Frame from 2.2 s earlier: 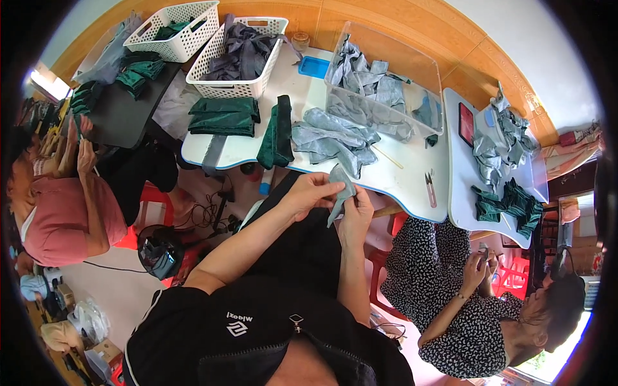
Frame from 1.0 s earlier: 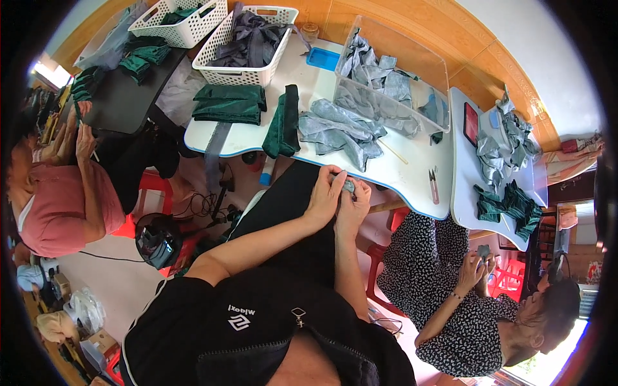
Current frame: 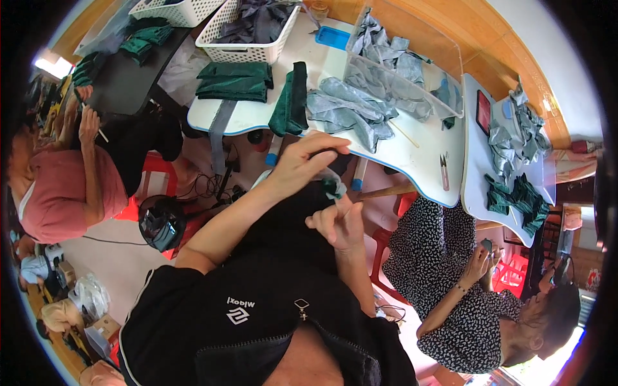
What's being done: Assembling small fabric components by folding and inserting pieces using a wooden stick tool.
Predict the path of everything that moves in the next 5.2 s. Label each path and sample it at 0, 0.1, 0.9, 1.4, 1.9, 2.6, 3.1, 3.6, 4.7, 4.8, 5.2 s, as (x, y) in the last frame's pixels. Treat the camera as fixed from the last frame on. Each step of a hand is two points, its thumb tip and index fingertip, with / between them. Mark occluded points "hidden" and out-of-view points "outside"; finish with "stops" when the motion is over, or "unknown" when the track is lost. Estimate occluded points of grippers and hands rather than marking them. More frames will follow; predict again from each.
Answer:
green velvet fabric strip with grey reverse side: (332, 185) (335, 183) (338, 186) (358, 163) (359, 166) (344, 166) (347, 172) (351, 179) (326, 201) (340, 192) (342, 198)
left hand: (337, 175)/(346, 167) (329, 192)/(340, 176) (314, 158)/(315, 153) (351, 178)/(358, 172) (360, 206)/(362, 198) (363, 192)/(360, 194) (356, 190)/(354, 192) (355, 200)/(355, 194) (336, 188)/(346, 181) (328, 181)/(343, 175) (339, 189)/(343, 185)
right hand: (353, 212)/(314, 201) (372, 204)/(328, 186) (368, 220)/(361, 223) (385, 187)/(378, 178) (365, 189)/(369, 185) (361, 190)/(363, 183) (352, 190)/(358, 181) (353, 193)/(356, 185) (339, 220)/(326, 243) (367, 218)/(348, 238) (373, 271)/(333, 230)

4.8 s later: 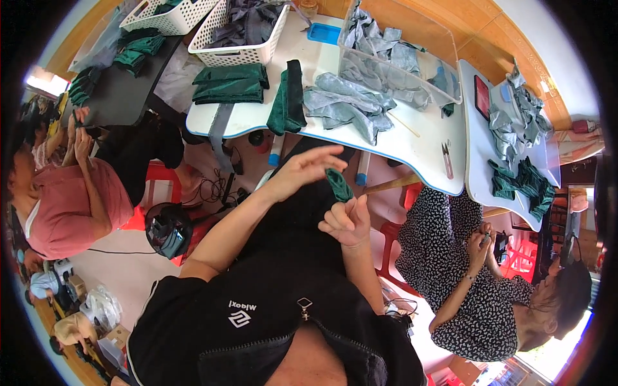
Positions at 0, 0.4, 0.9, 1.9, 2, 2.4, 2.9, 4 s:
green velvet fabric strip with grey reverse side: (339, 186) (342, 192) (304, 145) (311, 92) stops
green velvet fabric strip with grey reverse side: hidden hidden hidden (354, 86) (357, 97) (377, 148) (376, 265) (315, 197)
left hand: (322, 173)/(337, 165) (334, 180)/(338, 176) (316, 112)/(319, 111) (353, 90)/(353, 100) (358, 100)/(356, 112) (375, 150)/(369, 154) (360, 290)/(356, 279) (319, 218)/(321, 219)
right hand: (365, 207)/(347, 228) (376, 259)/(332, 222) (317, 187)/(317, 168) (356, 114)/(365, 105) (362, 124)/(368, 118) (384, 179)/(379, 176) (370, 273)/(369, 274) (323, 213)/(326, 202)

